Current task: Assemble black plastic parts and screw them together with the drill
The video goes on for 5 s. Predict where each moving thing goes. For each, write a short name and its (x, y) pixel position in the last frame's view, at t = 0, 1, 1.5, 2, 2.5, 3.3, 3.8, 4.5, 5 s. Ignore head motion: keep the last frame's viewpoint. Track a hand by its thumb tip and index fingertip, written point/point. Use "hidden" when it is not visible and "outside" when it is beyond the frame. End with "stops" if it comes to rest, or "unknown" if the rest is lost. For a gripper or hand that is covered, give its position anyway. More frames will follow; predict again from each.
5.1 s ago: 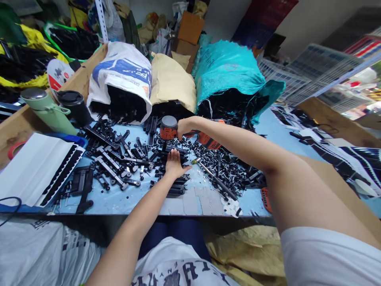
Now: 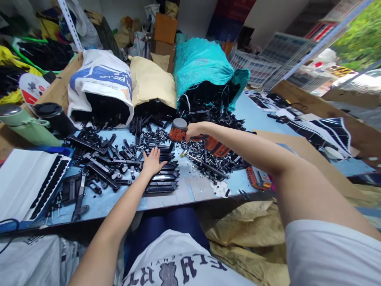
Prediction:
orange and grey cordless drill: (196, 135) (202, 146) (207, 157) (209, 169) (244, 182) (248, 165) (245, 163) stops
right hand: (185, 144)/(188, 142) (193, 158)/(192, 154) (198, 169)/(196, 165) (199, 183)/(197, 177) (227, 180)/(225, 173) (235, 155)/(239, 155) (238, 155)/(249, 154) (164, 149)/(159, 146) (163, 166)/(158, 156)

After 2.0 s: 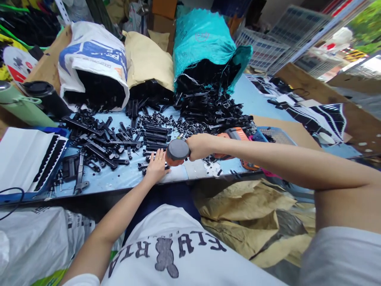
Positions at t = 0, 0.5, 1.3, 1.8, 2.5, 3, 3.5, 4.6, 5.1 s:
orange and grey cordless drill: (202, 149) (235, 160) (242, 147) stops
bunch of assembled black plastic parts: (156, 145) (156, 145) (156, 145) (156, 145) (158, 148) (160, 156) (164, 157) outside outside
left hand: (170, 171)/(168, 156) (172, 169)/(171, 159) (155, 168)/(155, 166) (148, 167)/(147, 167) (169, 178)/(165, 177) (161, 158)/(161, 161) (167, 162)/(161, 160) outside unknown
right hand: (192, 159)/(190, 154) (219, 158)/(217, 152) (229, 137)/(233, 138) (232, 137)/(243, 137) (161, 132)/(156, 129) (159, 147)/(155, 139) (171, 157)/(168, 148) outside outside/(0, 257)

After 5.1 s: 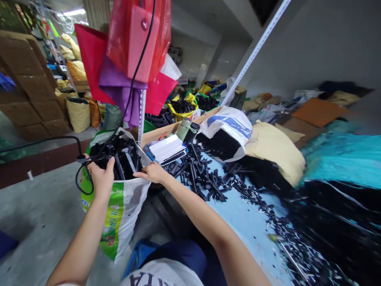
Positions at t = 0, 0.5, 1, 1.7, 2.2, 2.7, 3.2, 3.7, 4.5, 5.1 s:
black plastic channel piece: hidden hidden (240, 177) (258, 185) (265, 234) (256, 249) (272, 253) (279, 240) (262, 228) (246, 237)
short black plastic link arm: hidden hidden hidden hidden (235, 223) (238, 226) (259, 231) (269, 231) (253, 220) (235, 237)
left hand: (113, 157)/(87, 152) (188, 193)/(187, 181) (218, 177)/(215, 169) (223, 155)/(221, 153) (228, 221)/(229, 220) (234, 235)/(240, 226) (260, 234)/(259, 227) (265, 233)/(271, 226) (252, 219)/(254, 213) (239, 227)/(225, 213)
right hand: (133, 174)/(144, 176) (190, 184)/(191, 186) (237, 179)/(239, 178) (264, 186)/(252, 185) (258, 237)/(261, 234) (249, 251)/(249, 238) (269, 238)/(260, 225) (268, 240)/(272, 225) (253, 228)/(260, 216) (332, 224)/(335, 220)

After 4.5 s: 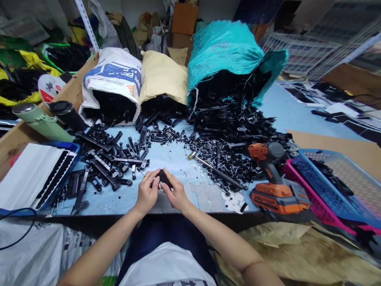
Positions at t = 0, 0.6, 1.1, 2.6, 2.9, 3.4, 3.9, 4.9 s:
black plastic channel piece: (166, 180) (167, 190) (173, 193) (163, 193) (170, 192) stops
short black plastic link arm: (156, 182) (159, 201) (163, 203) hidden (166, 204) (166, 204) (163, 204) (162, 204)
black plastic forked lever: hidden hidden (187, 179) (186, 195) (190, 199) (194, 196) (188, 196) (190, 195)
left hand: (157, 179)/(159, 170) (157, 191)/(149, 182) (172, 182)/(170, 173) (181, 203)/(179, 191) (185, 179)/(186, 168) (172, 145)/(173, 146) (156, 182)/(154, 178) (158, 191)/(155, 186)
right hand: (162, 185)/(162, 169) (208, 121)/(209, 116) (200, 179)/(202, 168) (194, 197)/(194, 192) (195, 200)/(197, 194) (183, 147)/(182, 147) (188, 189)/(187, 187) (188, 195)/(183, 189)

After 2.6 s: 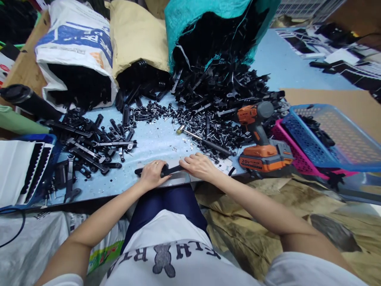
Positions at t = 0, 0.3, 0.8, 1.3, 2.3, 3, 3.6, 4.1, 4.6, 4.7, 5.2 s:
black plastic channel piece: (151, 170) (158, 169) (158, 169) (157, 169) (157, 169) (160, 169) (154, 172) (154, 172) (166, 191) (169, 217) (159, 142)
black plastic forked lever: (176, 169) (181, 171) (184, 168) (179, 170) (181, 168) (187, 166) (190, 166) (191, 172) (190, 190) (204, 209) (171, 144)
left hand: (170, 176)/(167, 166) (173, 154)/(173, 143) (157, 122)/(159, 123) (141, 161)/(140, 158) (144, 170)/(143, 165) (173, 175)/(166, 166) (155, 182)/(153, 185) (152, 179)/(152, 180) (165, 183)/(160, 185) (163, 201)/(163, 203) (170, 146)/(162, 137)
right hand: (182, 169)/(182, 165) (184, 172)/(186, 166) (169, 123)/(169, 122) (175, 163)/(175, 161) (176, 168)/(170, 164) (177, 173)/(172, 164) (151, 180)/(142, 173) (155, 181)/(149, 171) (190, 197)/(197, 184) (203, 221)/(198, 200) (158, 111)/(156, 108)

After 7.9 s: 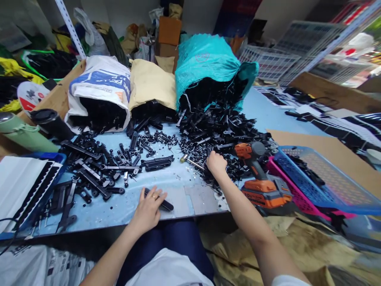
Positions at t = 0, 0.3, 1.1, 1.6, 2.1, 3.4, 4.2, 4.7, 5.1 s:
black plastic forked lever: hidden hidden (177, 206) (178, 207) (179, 204) (191, 203) (184, 202) (202, 204) (200, 203)
left hand: (155, 206)/(164, 195) (157, 200)/(167, 191) (175, 211)/(171, 193) (177, 219)/(171, 193) (175, 211)/(170, 196) (146, 194)/(145, 189) (149, 202)/(155, 197) (154, 208)/(153, 208) unknown
right hand: (207, 158)/(209, 156) (206, 156)/(211, 154) (182, 208)/(185, 202) (183, 210)/(187, 205) (182, 205)/(184, 200) (176, 156)/(175, 151) (180, 197)/(179, 200) (153, 209)/(148, 197) (154, 207)/(150, 201)

